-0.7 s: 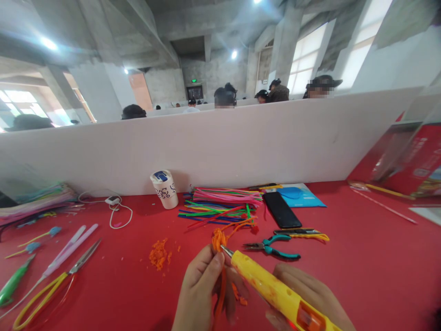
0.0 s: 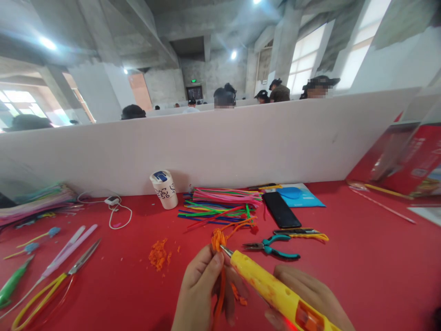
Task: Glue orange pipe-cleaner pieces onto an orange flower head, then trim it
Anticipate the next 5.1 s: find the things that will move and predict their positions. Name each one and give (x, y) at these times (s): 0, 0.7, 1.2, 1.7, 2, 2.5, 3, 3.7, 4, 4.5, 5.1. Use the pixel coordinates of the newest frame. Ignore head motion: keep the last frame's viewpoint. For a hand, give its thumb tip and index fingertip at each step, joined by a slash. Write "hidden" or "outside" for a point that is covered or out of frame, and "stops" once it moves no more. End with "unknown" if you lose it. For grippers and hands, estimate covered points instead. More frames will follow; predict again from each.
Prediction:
yellow hot glue gun: hidden hidden hidden (268, 259) (267, 253) (256, 261) (265, 259) stops
orange pipe-cleaner flower with stem: (218, 242) (218, 241) (217, 240) (212, 233) (216, 234) (211, 230) (214, 233) (233, 252) (236, 254) stops
left hand: (225, 251)/(230, 266) (225, 251)/(229, 266) (223, 250)/(228, 266) (216, 242)/(221, 248) (219, 239)/(222, 247) (211, 236)/(217, 237) (216, 241)/(222, 246) (237, 260)/(240, 273) (241, 263)/(243, 271) (242, 265)/(246, 280) (240, 264)/(249, 280)

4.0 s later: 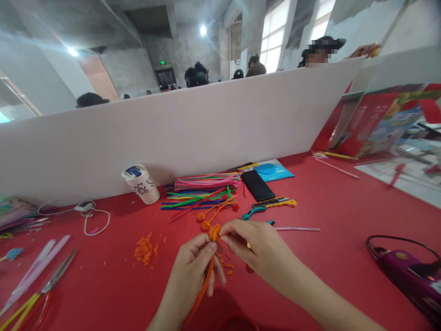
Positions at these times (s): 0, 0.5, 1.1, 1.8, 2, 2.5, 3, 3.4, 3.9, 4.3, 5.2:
yellow hot glue gun: (238, 232) (238, 232) (238, 232) (238, 232) (238, 232) (238, 232) (238, 232) (238, 232) (238, 232) (239, 232) (268, 237)
orange pipe-cleaner flower with stem: (214, 234) (216, 236) (214, 236) (214, 237) (213, 237) (214, 237) (219, 258) (222, 261) (206, 232) (207, 230) (203, 224)
left hand: (219, 240)/(223, 247) (220, 242)/(225, 254) (218, 242)/(227, 254) (219, 244)/(228, 249) (219, 244)/(228, 252) (220, 245)/(227, 254) (221, 258)/(231, 257) (229, 258)/(235, 265) (211, 238)/(219, 250) (212, 240)/(213, 246) (206, 233)/(205, 243)
right hand: (227, 237)/(222, 242) (223, 237)/(221, 235) (220, 244)/(214, 236) (223, 245)/(217, 238) (223, 245)/(215, 242) (224, 247)/(218, 245) (231, 268)/(230, 282) (236, 271)/(226, 280) (244, 231)/(252, 238) (241, 233)/(249, 241) (256, 252)/(251, 260)

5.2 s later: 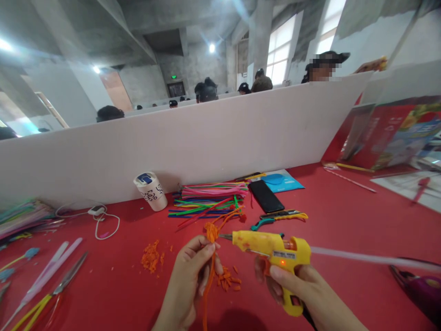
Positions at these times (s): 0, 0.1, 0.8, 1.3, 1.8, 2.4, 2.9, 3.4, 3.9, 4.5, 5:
yellow hot glue gun: (279, 251) (279, 257) (275, 255) (275, 257) (274, 260) (267, 240) (247, 248) stops
orange pipe-cleaner flower with stem: (212, 234) (212, 234) (214, 235) (213, 235) (212, 234) (208, 231) (207, 231) (207, 233) (216, 238) (229, 247) (226, 245)
left hand: (215, 243)/(213, 254) (214, 243)/(213, 256) (216, 244)/(213, 255) (216, 244)/(212, 254) (216, 243)/(211, 255) (212, 239)/(212, 247) (209, 240)/(210, 247) (211, 243)/(212, 250) (220, 249)/(221, 256) (232, 256)/(230, 266) (228, 255)/(229, 269)
right hand: (265, 266)/(260, 275) (267, 266)/(262, 274) (262, 262)/(276, 295) (260, 266)/(275, 297) (258, 269)/(268, 291) (254, 257)/(254, 263) (249, 254)/(258, 263) (236, 264)/(232, 272) (238, 250)/(233, 252) (242, 251)/(238, 256) (235, 252)/(233, 252)

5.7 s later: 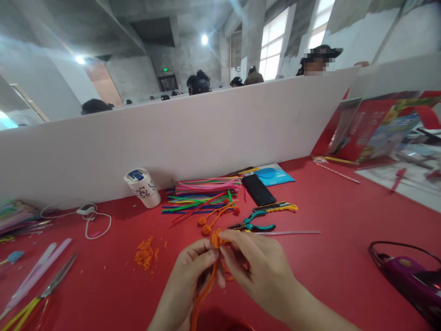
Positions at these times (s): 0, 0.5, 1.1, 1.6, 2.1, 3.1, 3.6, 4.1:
yellow hot glue gun: (238, 238) (238, 238) (238, 238) (238, 238) (238, 238) (246, 221) (263, 236) (253, 256)
orange pipe-cleaner flower with stem: (216, 239) (215, 239) (216, 239) (217, 240) (217, 241) (208, 233) (192, 226) (193, 226)
left hand: (221, 248)/(224, 261) (221, 249)/(222, 263) (221, 249)/(222, 261) (221, 250)/(221, 258) (224, 252)/(224, 260) (209, 246)/(207, 246) (195, 238)/(200, 242) (197, 238)/(199, 242)
right hand: (227, 248)/(218, 241) (226, 247)/(218, 241) (226, 248)/(219, 245) (231, 252)/(224, 247) (230, 253)/(222, 249) (248, 230)/(247, 232) (248, 250)/(242, 250) (236, 261)/(240, 266)

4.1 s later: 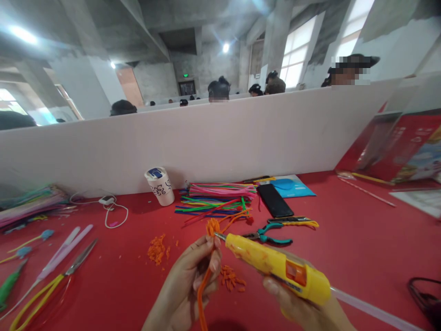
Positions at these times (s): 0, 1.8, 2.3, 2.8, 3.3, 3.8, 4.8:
yellow hot glue gun: (283, 268) (263, 246) (255, 248) (267, 253) stops
orange pipe-cleaner flower with stem: (213, 228) (211, 227) (215, 229) (220, 233) (231, 242) (237, 247) (237, 246)
left hand: (217, 241)/(218, 245) (214, 236)/(215, 236) (216, 238)/(222, 245) (222, 244)/(227, 252) (231, 252)/(237, 262) (236, 257)/(243, 267) (235, 254)/(241, 269)
right hand: (258, 270)/(260, 277) (258, 262)/(256, 261) (256, 263)/(257, 268) (244, 272)/(239, 279) (254, 250)/(248, 255) (246, 246)/(239, 251) (249, 253)/(245, 251)

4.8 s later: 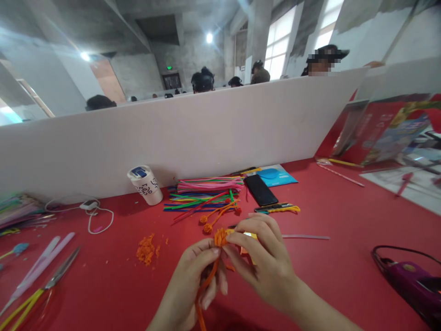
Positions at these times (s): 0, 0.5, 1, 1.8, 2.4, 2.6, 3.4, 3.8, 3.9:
yellow hot glue gun: (245, 241) (245, 241) (245, 241) (245, 241) (245, 241) (245, 241) (258, 245) (323, 310) hidden
orange pipe-cleaner flower with stem: (220, 238) (222, 240) (222, 240) (224, 241) (214, 231) (215, 232) (222, 299) (219, 304) (219, 304)
left hand: (219, 246)/(225, 260) (221, 249)/(229, 258) (222, 249)/(230, 259) (223, 250)/(230, 263) (217, 244)/(222, 251) (218, 243)/(223, 251) (218, 297)/(224, 298) (222, 304)/(219, 310) (223, 306)/(217, 302)
right hand: (232, 244)/(227, 242) (235, 239)/(226, 242) (238, 240)/(228, 238) (237, 243)/(229, 246) (249, 243)/(255, 251) (248, 245)/(253, 245) (244, 234)/(243, 232) (252, 253)/(248, 252) (251, 258)/(248, 258)

